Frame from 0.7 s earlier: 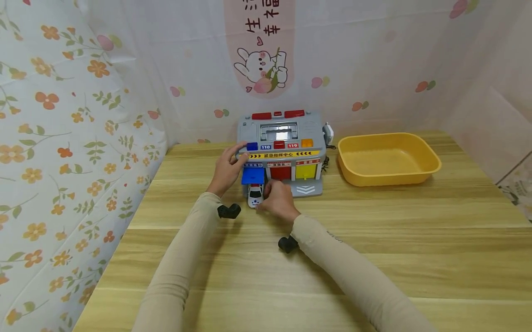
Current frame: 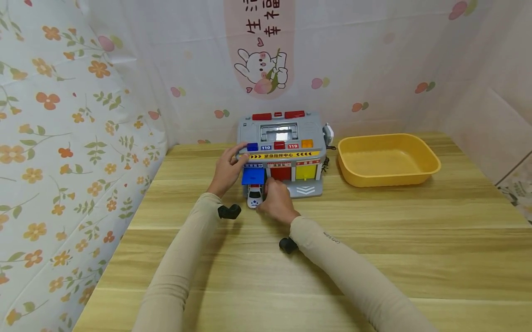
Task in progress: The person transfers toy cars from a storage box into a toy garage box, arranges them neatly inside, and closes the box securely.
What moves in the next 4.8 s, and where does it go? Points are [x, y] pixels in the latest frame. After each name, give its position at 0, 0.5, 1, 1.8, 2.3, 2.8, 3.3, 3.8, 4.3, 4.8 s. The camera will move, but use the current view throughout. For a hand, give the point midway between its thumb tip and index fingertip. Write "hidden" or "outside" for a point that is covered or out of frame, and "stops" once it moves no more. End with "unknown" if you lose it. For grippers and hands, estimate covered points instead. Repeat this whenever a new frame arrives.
left hand: [251, 148] [251, 148] [251, 148] [236, 167] [247, 187] [250, 190] stops
right hand: [262, 201] [262, 199] [272, 199] [306, 162] [313, 148] stops

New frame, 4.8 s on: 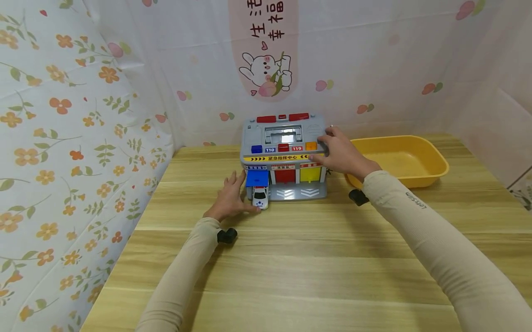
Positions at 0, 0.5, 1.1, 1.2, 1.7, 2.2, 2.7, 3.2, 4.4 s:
left hand: [256, 190] [257, 187] [259, 184] [258, 184] [257, 180] [255, 176] [256, 176] [250, 176] [257, 163]

